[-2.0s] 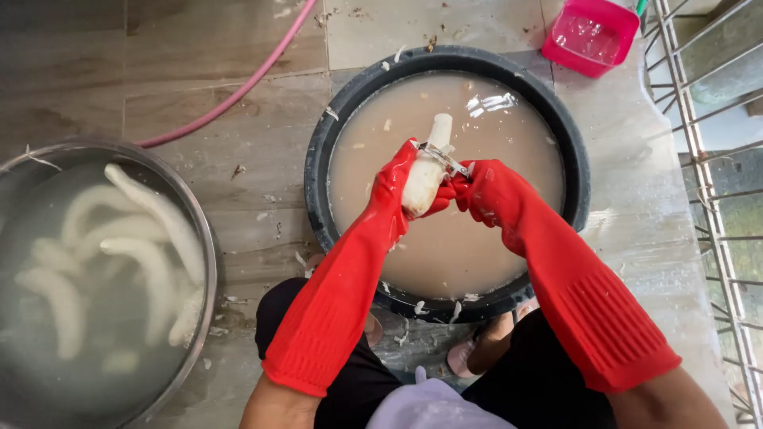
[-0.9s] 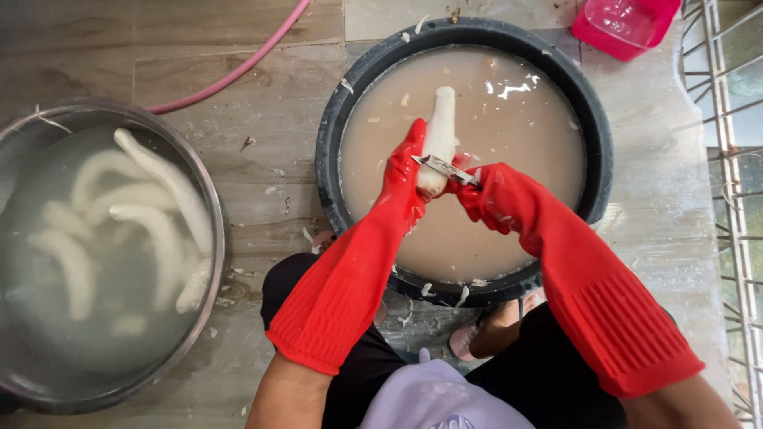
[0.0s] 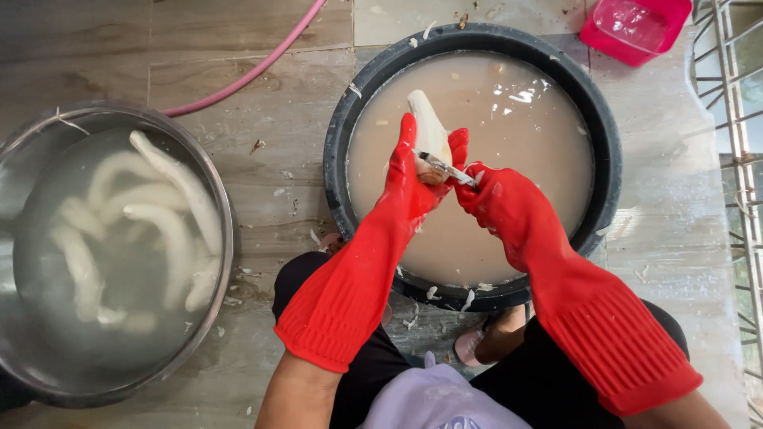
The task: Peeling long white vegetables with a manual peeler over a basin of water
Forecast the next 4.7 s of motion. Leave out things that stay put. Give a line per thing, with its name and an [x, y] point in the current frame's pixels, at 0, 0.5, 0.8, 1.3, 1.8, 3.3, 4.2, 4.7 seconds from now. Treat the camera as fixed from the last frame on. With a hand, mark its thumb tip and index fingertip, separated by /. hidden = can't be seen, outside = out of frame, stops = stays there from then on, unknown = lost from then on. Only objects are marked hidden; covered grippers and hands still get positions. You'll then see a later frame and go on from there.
tapered white root vegetable: [429, 137] [424, 135] [430, 142] [432, 142] [441, 143] [457, 161] [445, 158] [450, 156]
metal hand peeler: [448, 169] [458, 155] [442, 168] [466, 156] [470, 153] [482, 153] [452, 158] [478, 149]
left hand: [404, 126]/[448, 129] [407, 110]/[442, 131] [411, 123]/[433, 124] [414, 130]/[429, 128] [425, 129]/[444, 134] [431, 143]/[470, 151] [428, 133]/[441, 159] [444, 139]/[462, 155]
right hand: [482, 204]/[468, 210] [471, 198]/[465, 199] [483, 222]/[481, 209] [484, 190]/[480, 202] [490, 195]/[479, 201] [498, 193]/[498, 215] [484, 199]/[478, 197] [491, 189]/[492, 207]

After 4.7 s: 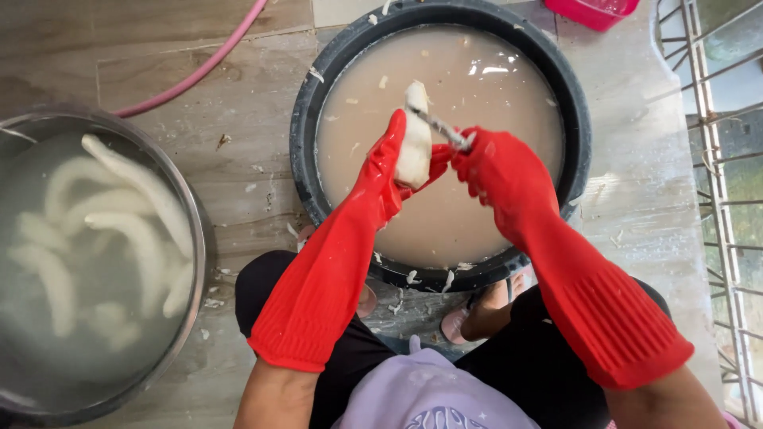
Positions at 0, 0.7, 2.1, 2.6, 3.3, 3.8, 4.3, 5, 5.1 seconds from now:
tapered white root vegetable: [415, 137] [419, 140] [406, 126] [439, 166] [429, 173] [432, 180] [430, 174] [426, 171] [433, 175]
metal hand peeler: [441, 127] [442, 130] [470, 100] [445, 162] [446, 164] [452, 136] [450, 136] [445, 167] [457, 128]
left hand: [406, 120]/[428, 135] [398, 116]/[429, 133] [386, 117]/[414, 111] [459, 185]/[445, 145] [437, 225]/[442, 163] [429, 219]/[438, 160] [435, 194]/[431, 156] [432, 171]/[437, 161] [440, 172]/[448, 161]
right hand: [458, 168]/[460, 186] [455, 171]/[453, 177] [451, 116]/[440, 148] [476, 205]/[474, 194] [469, 209]/[458, 216] [478, 180]/[472, 189] [474, 174]/[470, 188] [476, 209]/[462, 207] [479, 174]/[468, 177]

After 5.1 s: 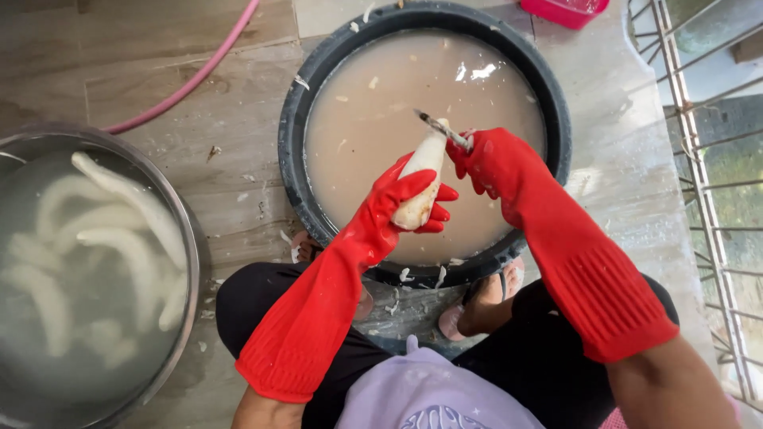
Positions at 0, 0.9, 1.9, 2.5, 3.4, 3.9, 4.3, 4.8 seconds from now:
metal hand peeler: [444, 130] [436, 145] [449, 125] [464, 119] [462, 119] [437, 151] [465, 126] [469, 127]
left hand: [428, 171]/[435, 161] [403, 160]/[436, 168] [436, 177]/[445, 165] [436, 185]/[444, 169] [440, 185]/[453, 172] [424, 199]/[424, 163] [448, 207]/[435, 165] [431, 179]/[429, 158]
right hand: [468, 173]/[457, 176] [458, 191]/[448, 196] [475, 179]/[459, 184] [474, 162]/[475, 183] [478, 176]/[472, 186] [462, 185]/[459, 195] [476, 170]/[470, 180] [471, 171]/[479, 181]

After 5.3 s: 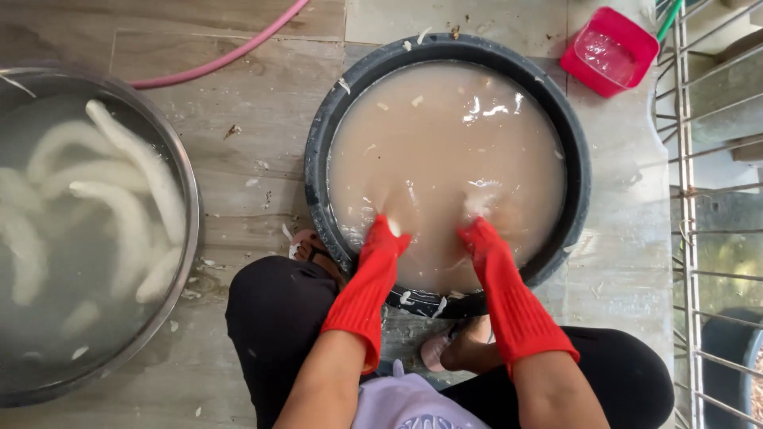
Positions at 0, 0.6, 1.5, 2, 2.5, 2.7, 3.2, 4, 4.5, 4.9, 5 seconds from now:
tapered white root vegetable: [393, 226] [488, 179] [422, 248] [417, 251] [422, 259] [419, 259] [421, 267] [421, 255] [425, 260] [428, 265] [424, 258]
metal hand peeler: hidden hidden [489, 174] [433, 238] [442, 234] [437, 249] [429, 248] [422, 255] [444, 235] [445, 247] [443, 237]
left hand: [408, 236]/[383, 216] [502, 213]/[484, 165] [403, 207]/[431, 198] [400, 204]/[429, 202] [412, 213]/[437, 216] [409, 212]/[434, 213] [439, 228]/[457, 234] [404, 215]/[426, 213] [417, 214]/[440, 214] [418, 218]/[442, 222] [424, 218]/[436, 224]
right hand: [456, 227]/[456, 230] [469, 207]/[458, 197] [484, 196]/[466, 178] [438, 256]/[453, 270] [425, 269]/[436, 274] [436, 269]/[448, 278] [435, 262]/[441, 278] [418, 285]/[430, 290] [439, 281]/[453, 272] [435, 282]/[446, 287] [439, 257]/[444, 268]

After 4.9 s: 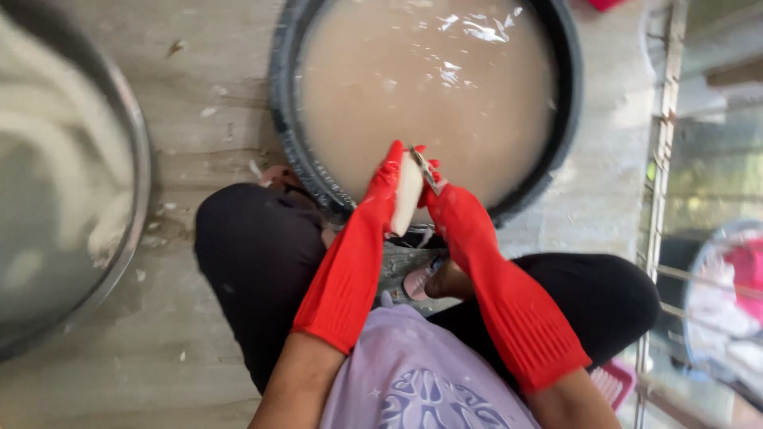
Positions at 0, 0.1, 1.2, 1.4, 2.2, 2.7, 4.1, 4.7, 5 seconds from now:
tapered white root vegetable: [407, 193] [403, 185] [462, 133] [477, 143] [449, 134] [458, 141] [445, 116] [451, 124] [456, 106]
metal hand peeler: [426, 170] [422, 161] [531, 69] [529, 68] [454, 126] [472, 142] [445, 140] [488, 88] [481, 89]
left hand: [395, 142]/[421, 145] [402, 140]/[415, 148] [488, 98]/[494, 95] [530, 120]/[505, 126] [484, 129]/[470, 114] [496, 153]/[487, 123] [479, 134]/[465, 157] [474, 136]/[445, 82] [467, 118]/[448, 66]
right hand: [416, 208]/[426, 213] [419, 182]/[424, 195] [504, 108]/[495, 87] [501, 101]/[488, 87] [471, 183]/[469, 165] [472, 174]/[483, 177] [464, 168]/[483, 183] [469, 113]/[467, 137] [487, 133]/[487, 165]

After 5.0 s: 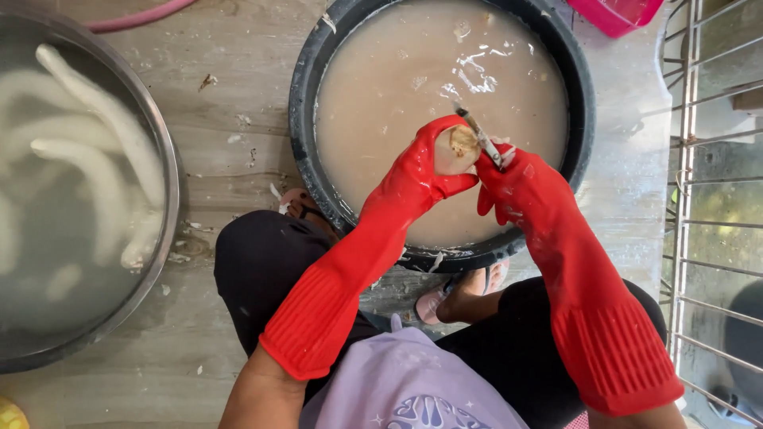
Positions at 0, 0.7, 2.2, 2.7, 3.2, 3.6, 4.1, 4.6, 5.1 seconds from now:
tapered white root vegetable: [455, 150] [438, 169] [441, 168] [430, 170] [443, 161] [436, 157] [453, 168] [436, 157] [445, 161]
metal hand peeler: [479, 135] [447, 159] [440, 161] [432, 186] [457, 156] [441, 169] [475, 135] [473, 144] [451, 179]
left hand: [464, 163]/[449, 113] [455, 178]/[444, 150] [447, 175]/[438, 166] [432, 173]/[420, 160] [458, 183]/[441, 145] [452, 179]/[434, 137] [459, 192]/[453, 130] [443, 178]/[427, 134] [436, 154]/[428, 164]
right hand: [485, 175]/[485, 205] [455, 198]/[461, 219] [492, 233]/[500, 226] [478, 238]/[487, 217] [474, 240]/[474, 209] [432, 199]/[444, 203] [476, 150]/[471, 199] [466, 154]/[456, 198] [452, 186]/[443, 225]

